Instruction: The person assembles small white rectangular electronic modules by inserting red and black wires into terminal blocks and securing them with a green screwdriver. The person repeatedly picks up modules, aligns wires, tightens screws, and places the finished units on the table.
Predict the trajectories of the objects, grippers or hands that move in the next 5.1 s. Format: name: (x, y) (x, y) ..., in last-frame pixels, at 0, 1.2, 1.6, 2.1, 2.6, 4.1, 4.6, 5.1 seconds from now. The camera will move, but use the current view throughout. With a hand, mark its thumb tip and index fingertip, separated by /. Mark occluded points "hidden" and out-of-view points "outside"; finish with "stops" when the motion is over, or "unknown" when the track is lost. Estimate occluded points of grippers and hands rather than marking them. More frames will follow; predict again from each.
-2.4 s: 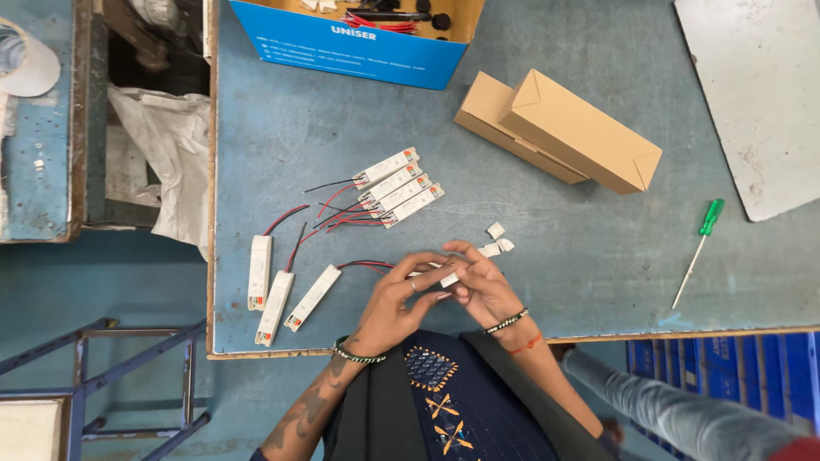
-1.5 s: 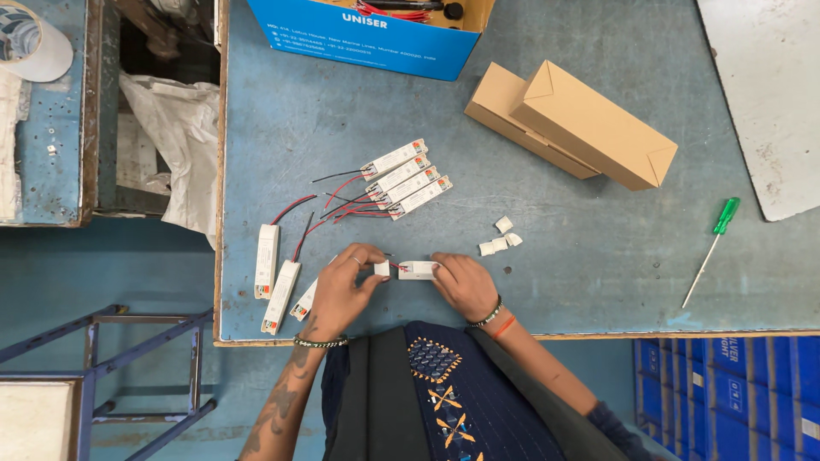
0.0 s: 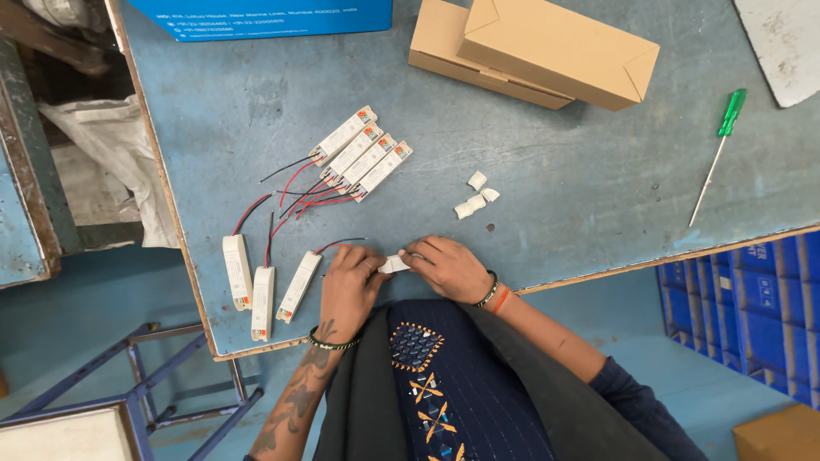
white rectangular module with red and black wires: (405, 261) (412, 262) (432, 296) (463, 270) (414, 223) (322, 264) (316, 285) (316, 285)
white rectangular module with red and black wires: (382, 170) (382, 170) (382, 170) (382, 170) (382, 170) (382, 170) (386, 168) (407, 202)
small white plastic end cap: (384, 266) (387, 274) (393, 316) (414, 302) (393, 262) hidden hidden hidden
small white plastic end cap: (463, 210) (463, 210) (463, 210) (463, 210) (463, 210) (463, 210) (457, 219) (440, 219)
left hand: (386, 276)/(384, 262) (407, 286)/(407, 257) (408, 326)/(416, 286) (419, 305)/(417, 269) (392, 256)/(408, 240) (340, 267)/(330, 259) (374, 196)/(375, 170) (410, 236)/(415, 207)
right hand: (412, 270)/(402, 255) (429, 283)/(408, 265) (425, 297)/(431, 279) (441, 314)/(410, 267) (411, 236)/(388, 230) (470, 225)/(462, 203) (458, 230)/(459, 209) (454, 220)/(439, 214)

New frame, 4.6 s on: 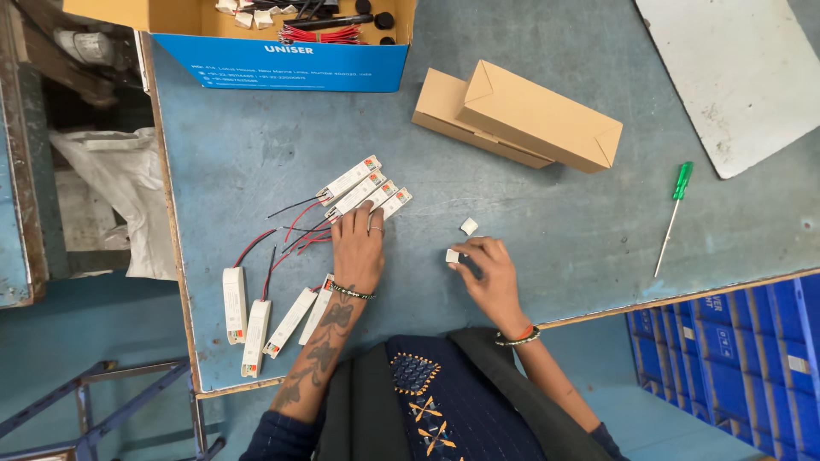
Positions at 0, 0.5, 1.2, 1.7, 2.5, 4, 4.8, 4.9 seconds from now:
white rectangular module with red and black wires: (388, 207) (409, 238) (399, 248) (395, 254) (396, 252) (443, 266) (470, 267) (454, 244)
small white plastic end cap: (452, 256) (436, 256) (372, 269) (369, 263) (374, 260) (406, 298) (429, 297) (424, 285)
left hand: (376, 232)/(378, 209) (410, 270)/(417, 243) (377, 274)/(375, 254) (371, 270)/(372, 250) (376, 268)/(376, 250) (408, 305)/(412, 273) (428, 298)/(431, 264) (421, 288)/(426, 256)
right hand: (453, 266)/(455, 247) (450, 257)/(435, 251) (402, 258)/(393, 239) (399, 263)/(393, 245) (405, 259)/(393, 243) (450, 294)/(514, 230) (427, 311)/(422, 257) (431, 296)/(419, 244)

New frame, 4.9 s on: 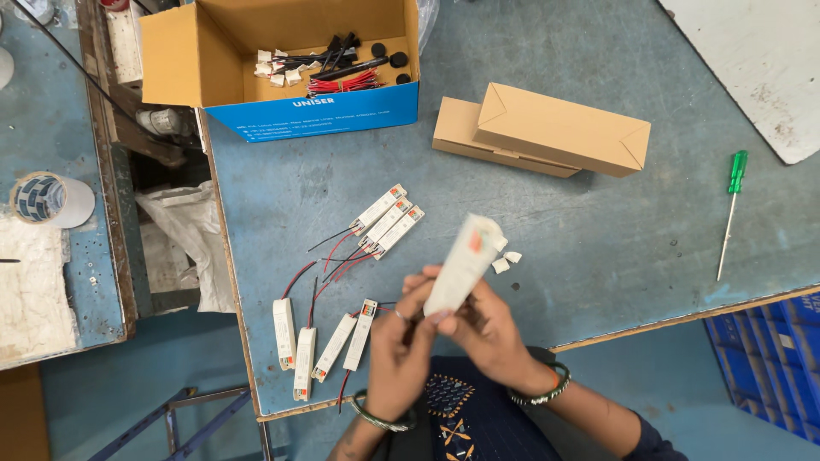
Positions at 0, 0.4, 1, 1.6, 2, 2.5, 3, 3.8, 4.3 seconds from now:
white rectangular module with red and black wires: (461, 268) (430, 257) (385, 286) (377, 291) (383, 307) (389, 325) (394, 324) (389, 336) (388, 347)
small white plastic end cap: (438, 309) (436, 305) (407, 317) (454, 278) (461, 283) (466, 324) (453, 327) (450, 336) (446, 340)
left hand: (435, 311)/(440, 280) (425, 295)/(439, 285) (387, 273)/(412, 283) (377, 294)/(393, 281) (399, 314)/(393, 294) (404, 327)/(399, 307) (403, 330)/(401, 306) (408, 343)/(398, 316) (406, 350)/(399, 325)
right hand: (443, 319)/(430, 269) (455, 287)/(464, 226) (426, 317)/(412, 296) (468, 296)/(452, 282) (461, 293)/(462, 277) (477, 336)/(479, 305) (457, 340)/(454, 310) (454, 352)/(454, 320) (452, 351)/(451, 327)

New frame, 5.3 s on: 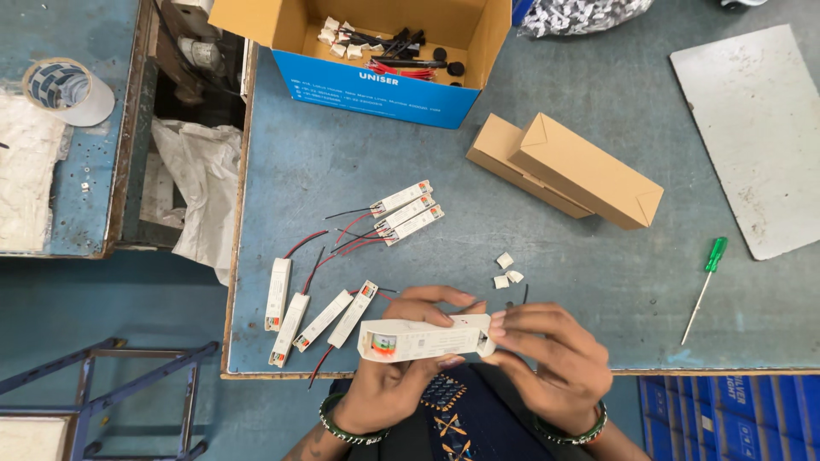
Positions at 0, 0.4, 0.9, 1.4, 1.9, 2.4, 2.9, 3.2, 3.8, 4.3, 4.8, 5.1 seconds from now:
white rectangular module with red and black wires: (425, 338) (414, 309) (416, 327) (418, 331) (422, 321) (414, 306) (377, 294) (390, 299) (430, 316) (427, 317) (423, 321) (426, 333)
small white plastic end cap: (487, 341) (559, 299) hidden hidden hidden (538, 269) (478, 305) (496, 299) (490, 326) (485, 329) (482, 330) (489, 339)
left hand: (450, 350)/(442, 316) (419, 317)/(418, 284) (439, 347)/(427, 307) (432, 354)/(421, 305) (430, 336)/(422, 295) (427, 315)/(415, 286) (392, 303)/(379, 282) (408, 310)/(392, 286) (444, 328)/(427, 299) (439, 329)/(423, 299) (441, 333)/(423, 302) (443, 345)/(423, 313)
right hand: (486, 353)/(502, 330) (564, 313)/(537, 294) (488, 338)/(478, 319) (489, 362)/(484, 342) (488, 351)/(480, 330) (548, 285)/(531, 257) (474, 318)/(482, 293) (494, 307)/(497, 285) (488, 341)/(495, 308) (485, 344)/(487, 310) (483, 344)/(486, 318) (488, 350)/(496, 326)

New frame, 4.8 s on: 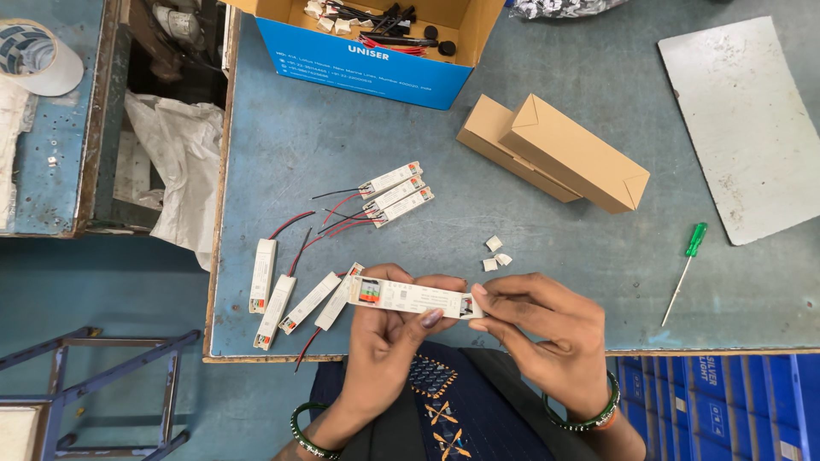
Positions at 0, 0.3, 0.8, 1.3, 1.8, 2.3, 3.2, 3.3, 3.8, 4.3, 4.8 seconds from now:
white rectangular module with red and black wires: (415, 298) (419, 310) (406, 303) (367, 297) (367, 302) (363, 300) (382, 307) (375, 300) (349, 285) (352, 287) (410, 268)
small white plastic end cap: (475, 306) (482, 314) (471, 322) (399, 343) (404, 347) (397, 348) (410, 329) (412, 327) (395, 317) (409, 296) (439, 281)
left hand: (433, 312)/(414, 281) (435, 323)/(416, 290) (415, 321)/(405, 301) (360, 282)/(390, 283) (358, 304)/(387, 302) (350, 291)/(387, 297) (376, 326)/(401, 315) (368, 314)/(394, 307) (313, 284)/(352, 279) (317, 302)/(361, 275) (392, 287)/(338, 232)
right hand: (476, 321)/(480, 294) (480, 326)/(490, 301) (470, 334)/(479, 313) (401, 355)/(431, 292) (413, 354)/(421, 288) (401, 357)/(407, 279) (415, 332)/(424, 267) (408, 333)/(419, 268) (390, 335)/(396, 274) (398, 310)/(395, 275) (428, 296)/(432, 263)

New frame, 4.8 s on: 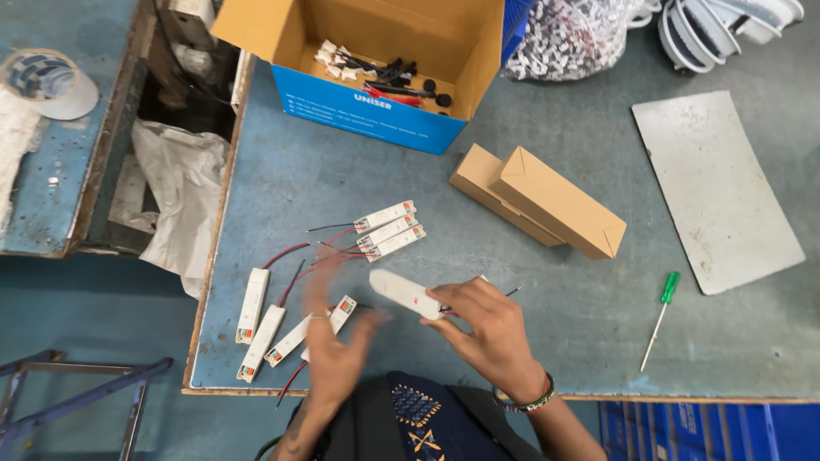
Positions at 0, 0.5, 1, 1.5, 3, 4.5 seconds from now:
white rectangular module with red and black wires: (409, 295) (436, 338) (430, 337) (426, 328) (415, 366) (425, 371)
small white plastic end cap: (436, 309) (445, 337) (444, 328) (429, 318) (501, 295) hidden
green-handled screwdriver: (660, 319) (660, 319) (660, 319) (660, 319) (660, 319) (700, 373)
left hand: (391, 312)/(344, 256) (431, 343)/(445, 317) (436, 355)/(446, 327) (438, 338)/(444, 304) (427, 349)/(441, 301) (436, 370)/(447, 311)
right hand: (424, 323)/(430, 291) (436, 353)/(482, 275) (458, 329)/(453, 318) (459, 313)/(467, 294) (505, 295)/(515, 283) (646, 361)/(635, 353)

